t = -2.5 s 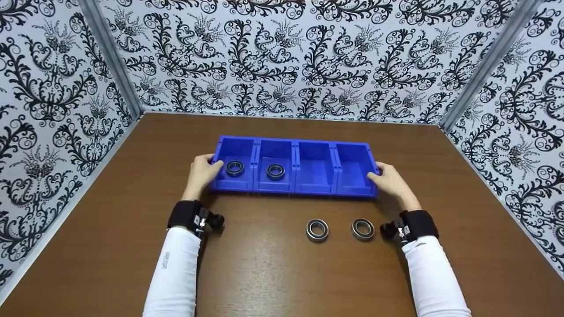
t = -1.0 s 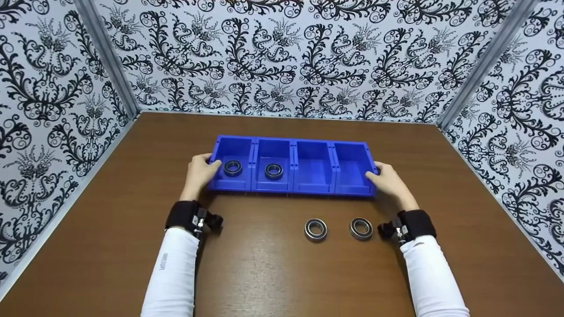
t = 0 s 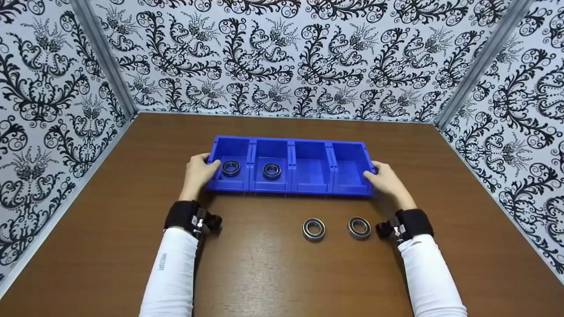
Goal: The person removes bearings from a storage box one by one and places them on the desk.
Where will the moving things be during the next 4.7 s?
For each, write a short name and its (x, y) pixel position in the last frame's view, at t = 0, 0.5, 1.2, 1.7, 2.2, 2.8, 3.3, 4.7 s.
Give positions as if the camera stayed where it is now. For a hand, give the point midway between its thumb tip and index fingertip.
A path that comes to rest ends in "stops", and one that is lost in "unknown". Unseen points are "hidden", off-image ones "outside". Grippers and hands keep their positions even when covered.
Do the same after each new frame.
left hand: (217, 161) (217, 159) (218, 153) (217, 147) (223, 144) (238, 147) (250, 150) (278, 156)

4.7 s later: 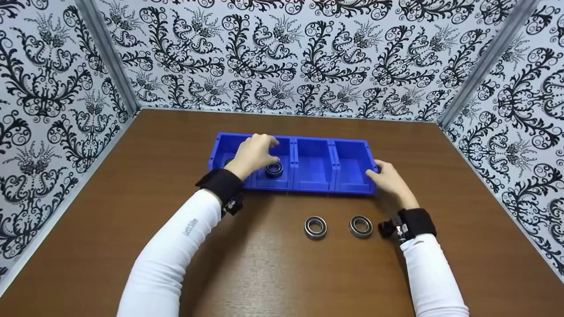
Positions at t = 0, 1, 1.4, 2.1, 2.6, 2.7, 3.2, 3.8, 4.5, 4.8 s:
left hand: (280, 154) (282, 162) (281, 165) stops

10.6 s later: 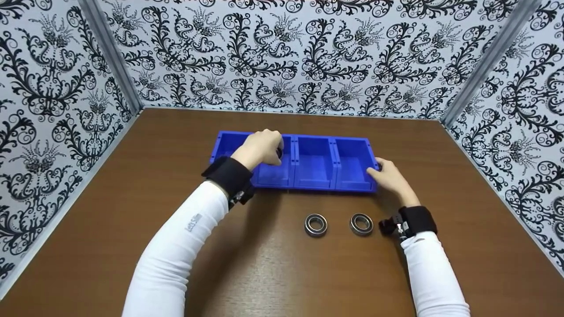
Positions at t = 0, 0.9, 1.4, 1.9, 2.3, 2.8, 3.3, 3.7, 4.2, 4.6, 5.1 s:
steel ball bearing with black seal: (279, 152) (278, 159) (277, 162) (276, 167) (274, 171) (275, 177) (275, 184) (276, 191) (276, 198) (275, 204) (274, 211)
left hand: (278, 161) (277, 168) (279, 171) (279, 177) (274, 181) (279, 185) (280, 191) (281, 200) (282, 205) (280, 213) (280, 220)

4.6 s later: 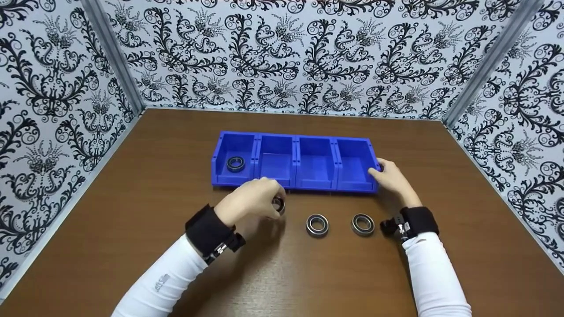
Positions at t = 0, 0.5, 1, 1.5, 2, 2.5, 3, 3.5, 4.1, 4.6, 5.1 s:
steel ball bearing with black seal: (277, 204) (276, 211) (275, 217) (276, 221) stops
left hand: (282, 213) (281, 220) (280, 226) (279, 229) stops

